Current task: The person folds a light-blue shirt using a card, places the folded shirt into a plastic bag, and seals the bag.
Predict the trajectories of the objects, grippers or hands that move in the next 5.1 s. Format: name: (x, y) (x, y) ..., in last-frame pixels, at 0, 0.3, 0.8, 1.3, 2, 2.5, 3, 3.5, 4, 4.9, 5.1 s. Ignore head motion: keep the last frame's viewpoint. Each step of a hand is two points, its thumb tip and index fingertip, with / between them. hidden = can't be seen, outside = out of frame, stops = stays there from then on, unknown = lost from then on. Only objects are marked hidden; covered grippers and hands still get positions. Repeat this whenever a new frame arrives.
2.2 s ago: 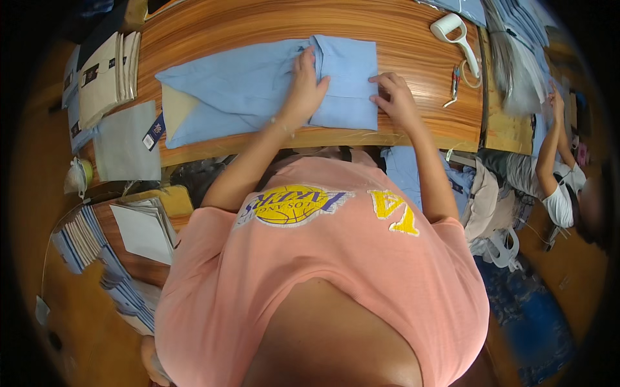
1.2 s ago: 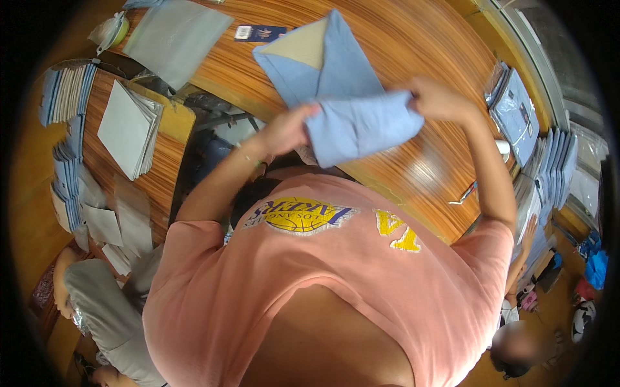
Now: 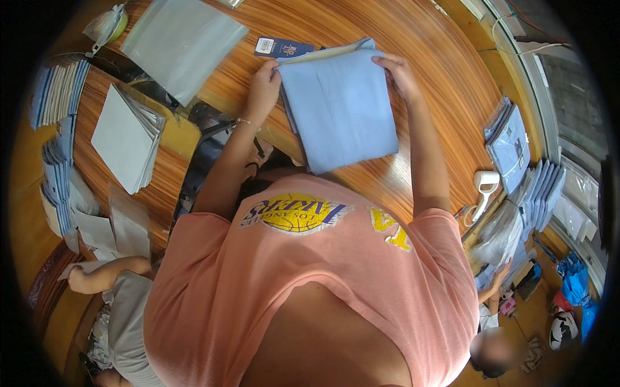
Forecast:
light-blue shirt: (339, 106) (339, 105) (339, 104) (339, 103) (339, 103) (340, 101) (335, 104) (335, 111) (341, 117) (334, 99) (349, 97)
left hand: (279, 71)/(280, 67) (276, 64)/(284, 64) (296, 80)/(274, 65) (301, 112)/(296, 110) (301, 106)/(295, 103) (293, 86)/(282, 78) (343, 106)/(342, 77) (318, 158)/(310, 155) (317, 153)/(314, 151) (298, 67)/(298, 71) (314, 57)/(304, 50)
right hand: (375, 59)/(368, 59) (379, 54)/(369, 49) (374, 57)/(369, 46) (380, 56)/(371, 44) (377, 56)/(372, 44) (373, 59)/(373, 45) (342, 87)/(342, 67) (334, 83)/(336, 61) unknown

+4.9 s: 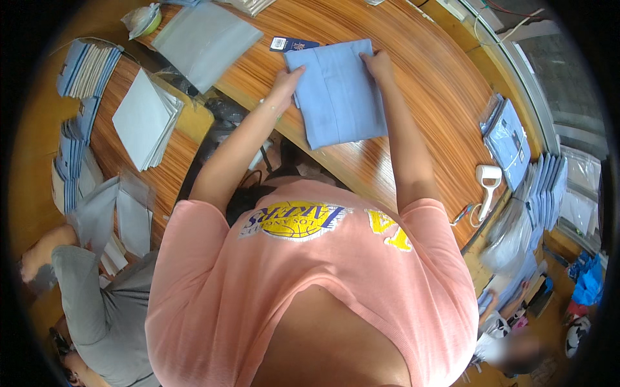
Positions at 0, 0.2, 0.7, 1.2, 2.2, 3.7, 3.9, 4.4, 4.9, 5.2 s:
light-blue shirt: (336, 94) (348, 87) (372, 129) (361, 131) stops
clear plastic bag: (206, 45) (206, 45) (206, 45) (206, 45) (206, 45) (237, 55) (248, 18) (406, 63) stops
navy hang tag: (294, 45) (289, 44) (400, 124) (368, 137) (376, 138) (382, 132) stops
left hand: (305, 66)/(305, 72) (317, 55)/(310, 51) (310, 122)/(329, 141) (307, 130)/(304, 128) (314, 152)/(317, 148) (220, 40)/(239, 34) (264, 2)/outside (378, 53)/(383, 54) (383, 58)/(383, 60) (369, 71)/(368, 67)
right hand: (361, 54)/(373, 55) (381, 49)/(384, 50) (384, 194)/(382, 181) (371, 179)/(374, 179) (388, 136)/(398, 130) (233, 39)/(244, 11) (283, 41)/(284, 34) (427, 85)/(427, 85) (432, 103)/(429, 109) (415, 111)/(413, 114)

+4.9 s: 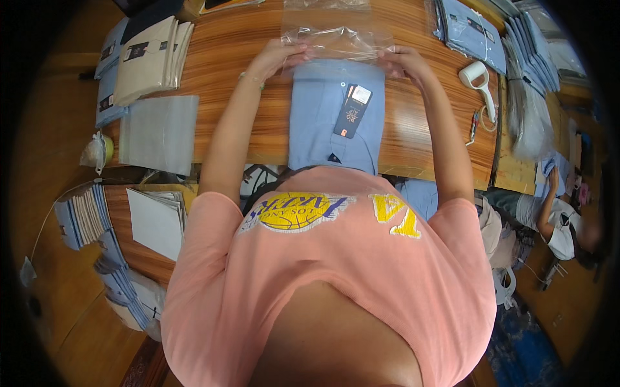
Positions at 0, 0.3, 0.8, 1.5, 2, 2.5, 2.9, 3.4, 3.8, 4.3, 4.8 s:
clear plastic bag: (334, 34) (335, 32) (338, 32) (335, 52) (334, 60) (335, 62) (335, 73) (336, 82) (338, 85) (337, 85) (337, 94)
navy hang tag: (353, 111) (353, 111) (353, 111) (353, 111) (355, 111) (351, 125) (349, 106) (347, 102) (338, 110) stops
left hand: (306, 42)/(308, 43) (306, 60)/(303, 56) (302, 66)/(300, 62) (301, 90)/(294, 90) (339, 133)/(335, 131) (342, 93)/(341, 84) (327, 118)/(336, 115) (331, 161)/(338, 153) (334, 163)/(339, 157) (299, 114)/(300, 104) (288, 139)/(293, 135)
right hand: (377, 49)/(380, 56) (370, 65)/(371, 68) (377, 69)/(380, 75) (380, 91)/(379, 93) (362, 141)/(358, 146) (361, 139)/(365, 144) (364, 117)/(364, 122) (360, 116)/(360, 115) (365, 120)/(372, 107) (382, 108)/(373, 100) (386, 139)/(379, 130)

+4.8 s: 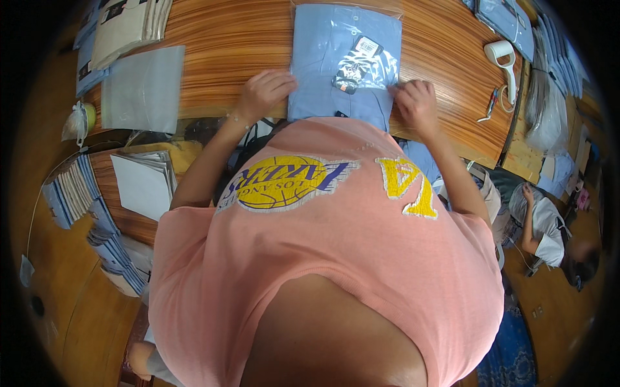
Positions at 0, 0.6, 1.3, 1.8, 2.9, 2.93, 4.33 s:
light-blue shirt: (345, 65) (342, 65) (340, 66) (337, 67) (337, 67) (338, 66) outside
clear plastic bag: (347, 44) (344, 46) (341, 49) (337, 63) (337, 70) (338, 69) (334, 4)
navy hang tag: (356, 64) (356, 64) (356, 64) (356, 64) (348, 68) (348, 66) outside
left hand: (287, 90)/(293, 85) (286, 86)/(285, 75) (291, 80)/(285, 66) (290, 104)/(287, 96) (295, 120)/(295, 120) (294, 117)/(294, 116) (371, 40)/(356, 9)
right hand: (399, 99)/(392, 88) (394, 95)/(396, 84) (385, 84)/(384, 75) (383, 115)/(381, 107) (373, 123)/(372, 119) (374, 119)/(373, 114) (354, 71)/(351, 63)

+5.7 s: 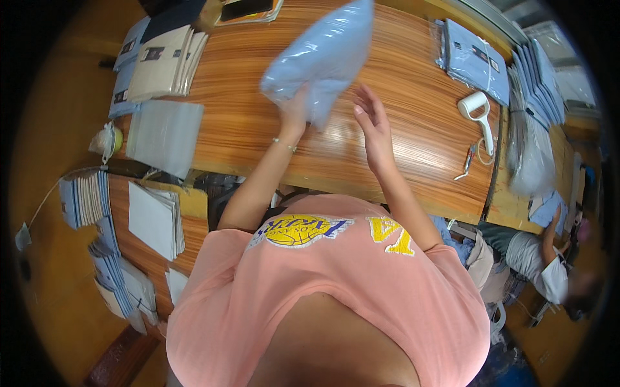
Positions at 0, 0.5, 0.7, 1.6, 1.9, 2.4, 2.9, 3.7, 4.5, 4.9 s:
light-blue shirt: (320, 63) (342, 84) (337, 88) (337, 80) (335, 80) (335, 81) (333, 86) stops
clear plastic bag: (320, 66) (339, 94) (335, 98) (336, 94) (334, 94) (334, 95) (332, 99) (334, 109) (333, 105) (333, 101)
left hand: (315, 89)/(308, 76) (319, 150)/(322, 167) (315, 146)/(315, 142) (343, 149)/(342, 125) (346, 149)/(344, 126) (344, 152)/(335, 125) (317, 169)/(311, 157) (293, 150)/(298, 145) (286, 136)/(291, 129) (291, 128)/(292, 122)
right hand: (352, 109)/(356, 92) (368, 127)/(372, 109) (342, 137)/(337, 124) (348, 121)/(333, 97) (346, 120)/(339, 102) (338, 120)/(337, 103) (332, 139)/(327, 126) (321, 184)/(323, 180) (375, 151)/(372, 144) (368, 143)/(369, 138)

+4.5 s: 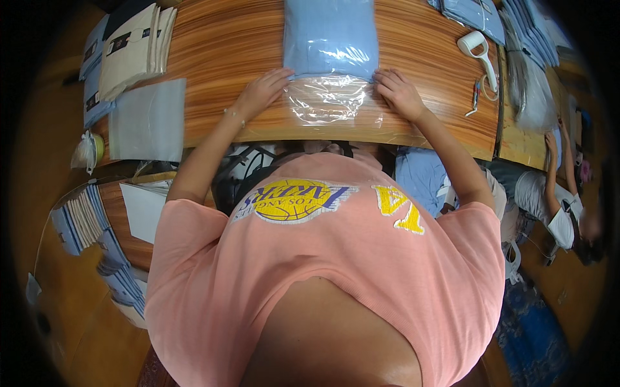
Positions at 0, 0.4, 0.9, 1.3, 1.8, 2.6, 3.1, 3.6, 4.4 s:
light-blue shirt: (330, 34) (330, 34) (330, 34) (330, 34) (330, 34) (330, 34) (331, 25) (333, 11) (347, 51)
clear plastic bag: (330, 50) (331, 46) (330, 30) (330, 28) (330, 29) (329, 31) (331, 25) (333, 11) (347, 55)
left hand: (283, 90)/(289, 81) (289, 80)/(288, 74) (282, 44)/(282, 47) (280, 43)/(279, 46) (286, 45)/(284, 41) (284, 49)/(284, 33) (310, 52)/(298, 29) (308, 48)/(304, 24) (351, 21)/(344, 7)
right hand: (382, 93)/(379, 86) (375, 85)/(375, 81) (379, 49)/(377, 51) (378, 45)/(377, 46) (373, 47)/(378, 43) (365, 50)/(373, 36) (349, 51)/(366, 32) (362, 48)/(355, 36) (351, 16)/(356, 8)

